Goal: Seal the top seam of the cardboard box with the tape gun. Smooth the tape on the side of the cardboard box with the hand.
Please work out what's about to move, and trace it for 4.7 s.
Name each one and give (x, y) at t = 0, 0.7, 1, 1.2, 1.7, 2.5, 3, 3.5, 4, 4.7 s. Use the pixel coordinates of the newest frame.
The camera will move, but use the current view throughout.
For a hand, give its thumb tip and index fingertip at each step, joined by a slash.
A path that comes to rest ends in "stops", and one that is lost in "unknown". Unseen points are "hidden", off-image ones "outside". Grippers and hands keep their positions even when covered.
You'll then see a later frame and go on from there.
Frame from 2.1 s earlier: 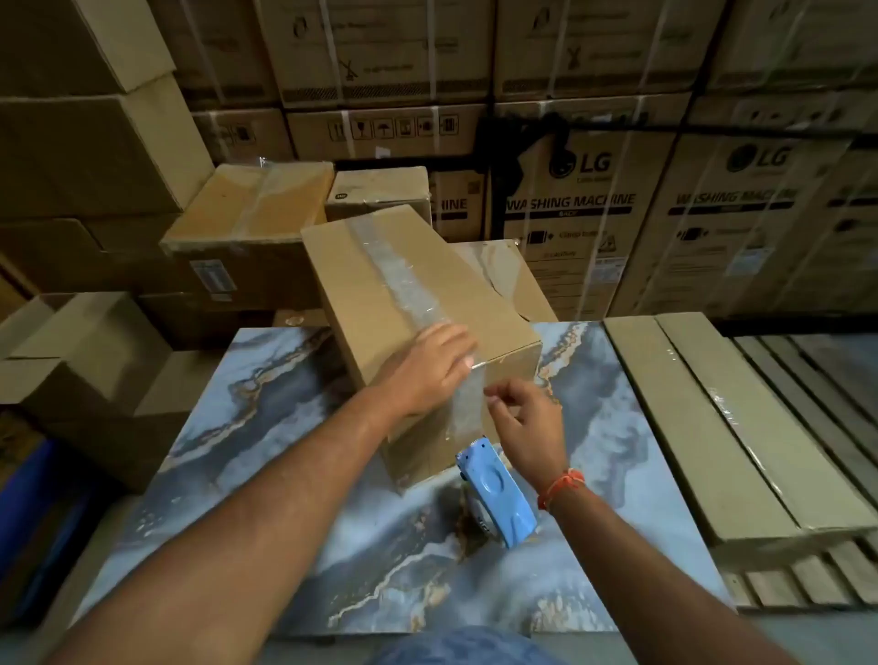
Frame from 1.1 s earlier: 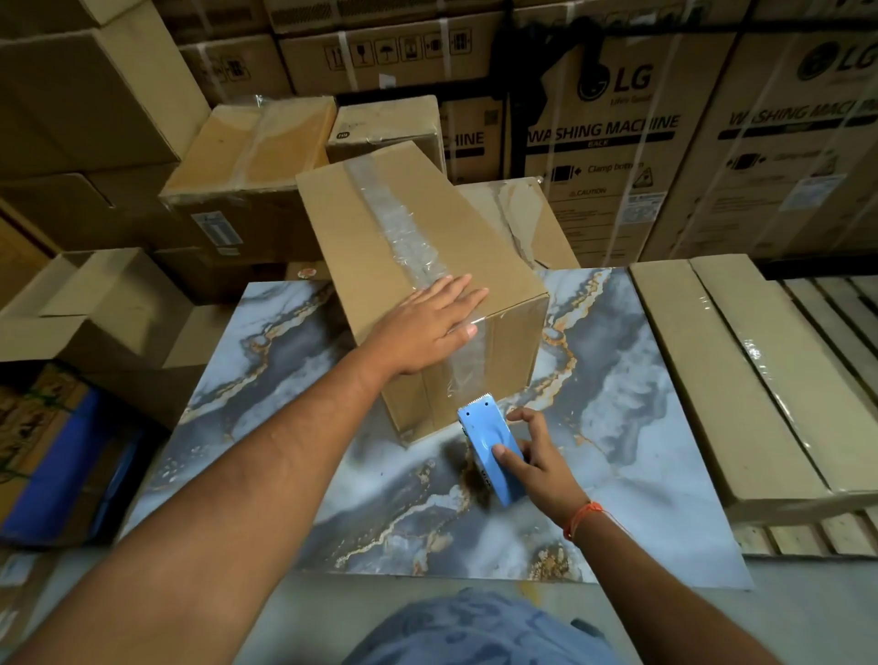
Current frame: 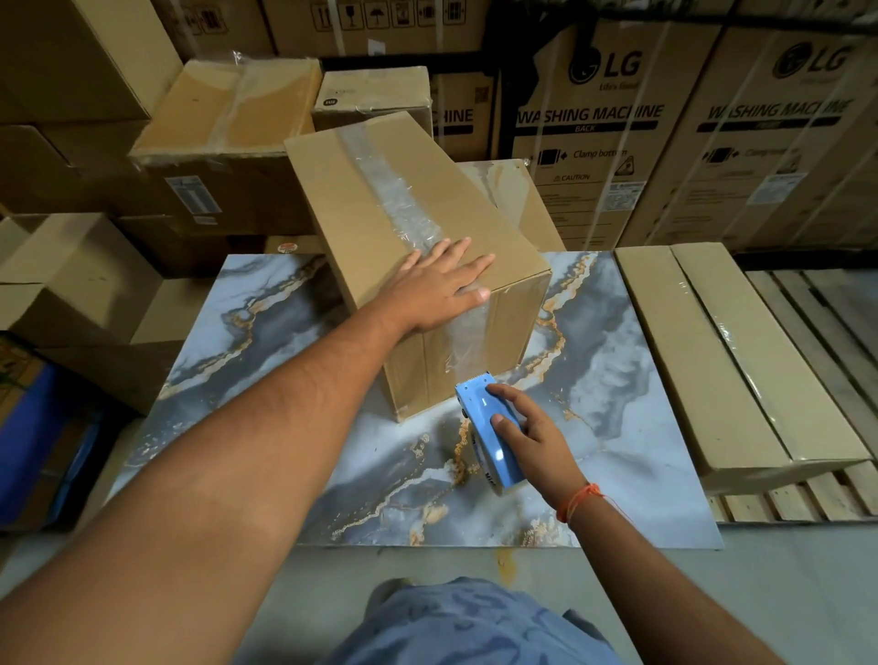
blue tape gun with clear tape roll: (488, 433) (490, 414) (500, 443) (506, 420) (592, 420) (586, 433) stops
left hand: (483, 289)/(489, 251) (484, 288)/(489, 250) (484, 288)/(489, 251) (485, 289)/(489, 250) (487, 289)/(491, 251) (474, 277)/(486, 249) (457, 268)/(475, 236) stops
right hand: (497, 416)/(488, 389) (486, 380)/(481, 381) (495, 410)/(492, 392) (511, 416)/(507, 381) (574, 441)/(559, 390) (498, 392)/(519, 361) (421, 328)/(473, 319) (426, 357)/(473, 353) (413, 341)/(466, 333) (455, 364)/(482, 352)

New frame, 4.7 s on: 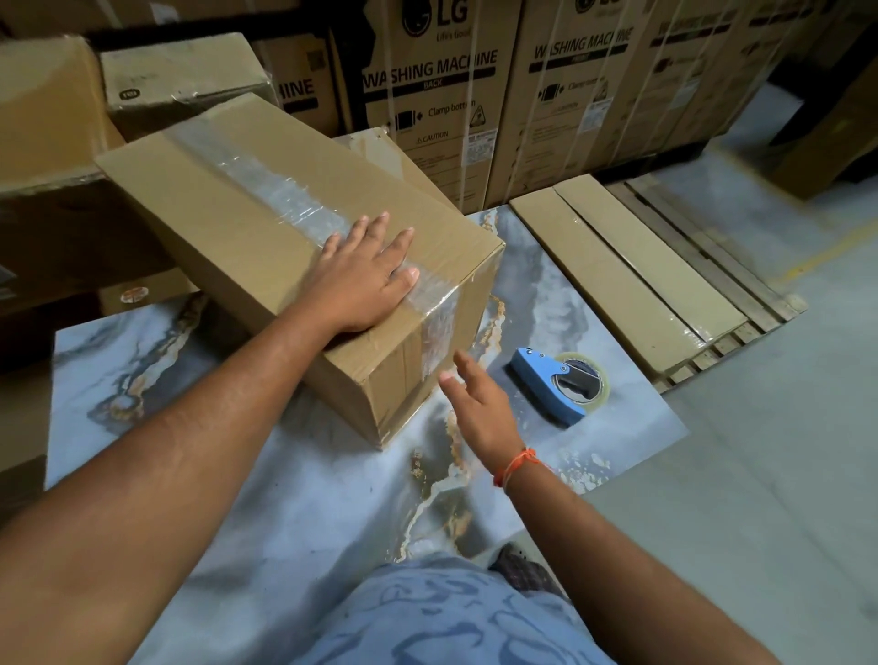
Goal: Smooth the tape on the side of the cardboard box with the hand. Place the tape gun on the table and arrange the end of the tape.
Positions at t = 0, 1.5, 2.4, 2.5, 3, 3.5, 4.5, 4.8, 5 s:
blue tape gun with clear tape roll: (558, 384) (529, 362) (488, 375) (486, 381) (485, 395) (486, 394) (504, 378) stops
left hand: (413, 264)/(408, 221) (542, 356)/(522, 350) (514, 389)/(486, 340) (510, 397)/(485, 346) (511, 416)/(489, 365) (521, 412)/(491, 360) (537, 398)/(519, 347) (532, 400)/(512, 350) (531, 400)/(513, 350)
right hand: (442, 373)/(456, 348) (549, 386)/(549, 333) (554, 354)/(538, 337) (552, 357)/(537, 341) (534, 375)/(522, 374) (540, 367)/(540, 388) (548, 340)/(544, 372) (551, 357)/(548, 372) (567, 353)/(549, 365)

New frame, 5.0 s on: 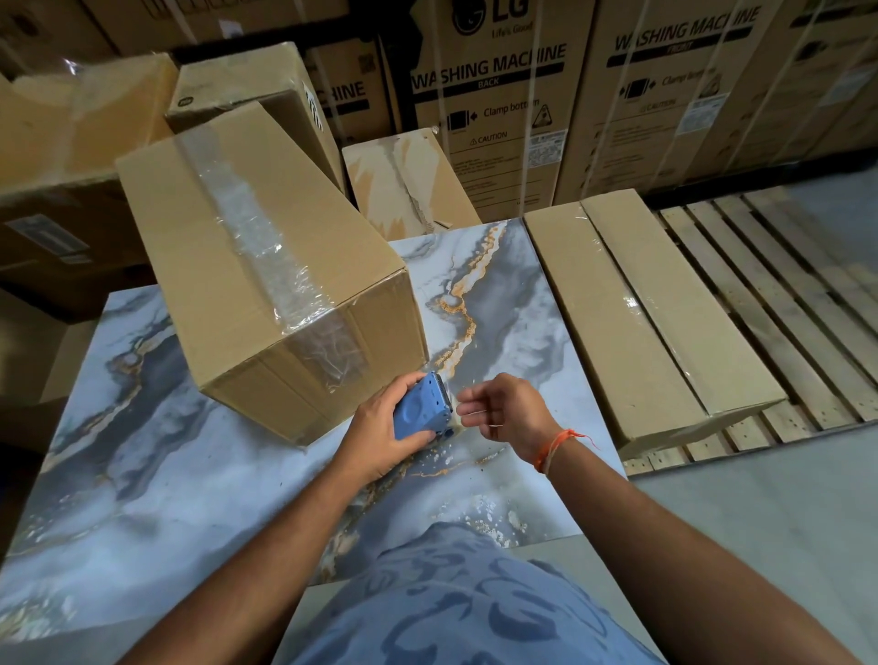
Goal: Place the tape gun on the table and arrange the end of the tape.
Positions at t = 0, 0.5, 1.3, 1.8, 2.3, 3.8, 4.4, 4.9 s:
blue tape gun with clear tape roll: (423, 409) (423, 406) (426, 409) (419, 408) (428, 396) (432, 391) (421, 400) (465, 406)
left hand: (432, 437)/(425, 380) (435, 436)/(429, 378) (439, 434)/(426, 379) (435, 436)/(426, 382) (450, 424)/(435, 370) (439, 415)/(428, 359) (425, 424)/(415, 367) (467, 427)/(462, 385)
right hand: (484, 394)/(460, 403) (445, 375)/(446, 408) (471, 389)/(472, 378) (475, 400)/(472, 394) (484, 383)/(481, 380) (536, 356)/(534, 355) (567, 347)/(566, 347) (588, 360)/(585, 355)

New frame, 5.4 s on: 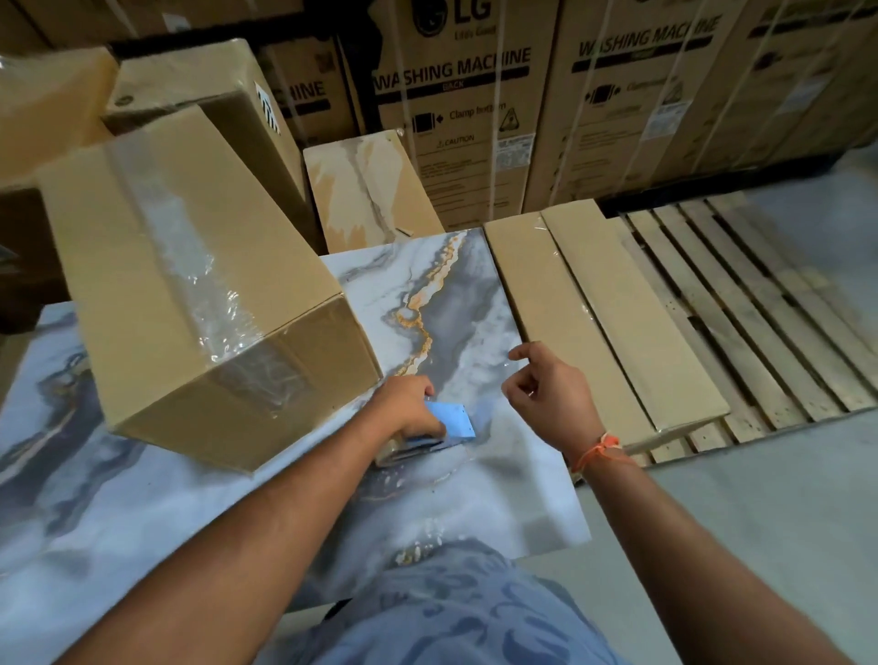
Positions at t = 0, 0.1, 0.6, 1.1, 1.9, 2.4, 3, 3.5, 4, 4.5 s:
blue tape gun with clear tape roll: (434, 431) (427, 430) (394, 429) (394, 429) (394, 429) (394, 429) (394, 429) (394, 429) (394, 429) (387, 430)
left hand: (440, 431)/(430, 393) (435, 426)/(428, 393) (439, 389)/(454, 376) (460, 387)/(461, 391) (459, 378)/(471, 370) (441, 392)/(455, 378) (445, 394)/(454, 388) (440, 401)/(446, 398) (425, 381)/(431, 385) (426, 407)/(442, 407)
right hand: (517, 385)/(513, 359) (498, 389)/(497, 362) (461, 398)/(458, 363) (465, 414)/(492, 384) (471, 413)/(488, 410) (472, 413)/(476, 404) (463, 416)/(468, 403) (452, 422)/(453, 413) (426, 428)/(426, 429) (427, 430)/(427, 427)

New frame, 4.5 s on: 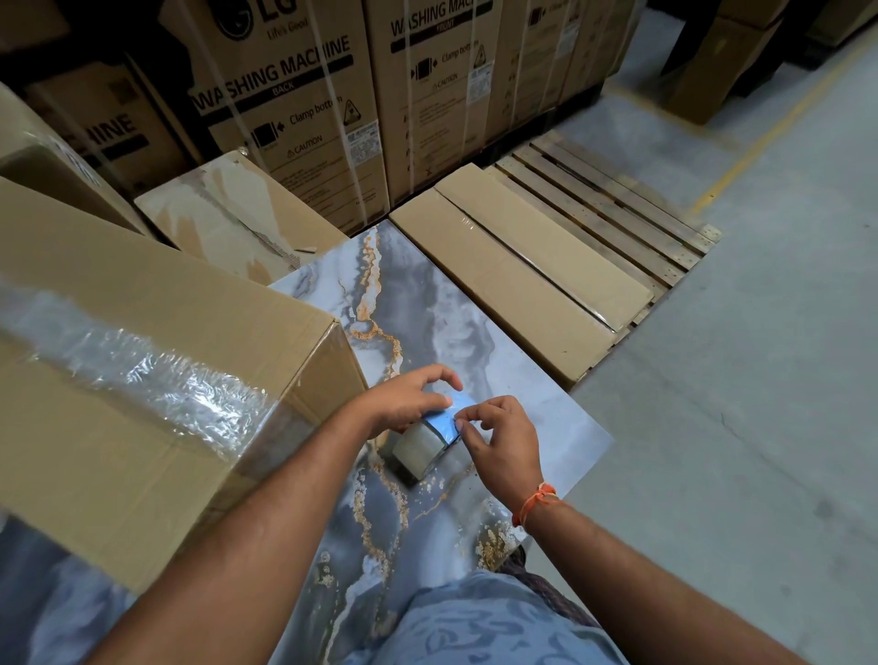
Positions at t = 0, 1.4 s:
blue tape gun with clear tape roll: (428, 436) (446, 445)
left hand: (448, 398)/(461, 392) (453, 479)/(469, 457)
right hand: (459, 419)/(456, 417) (527, 449)/(513, 440)

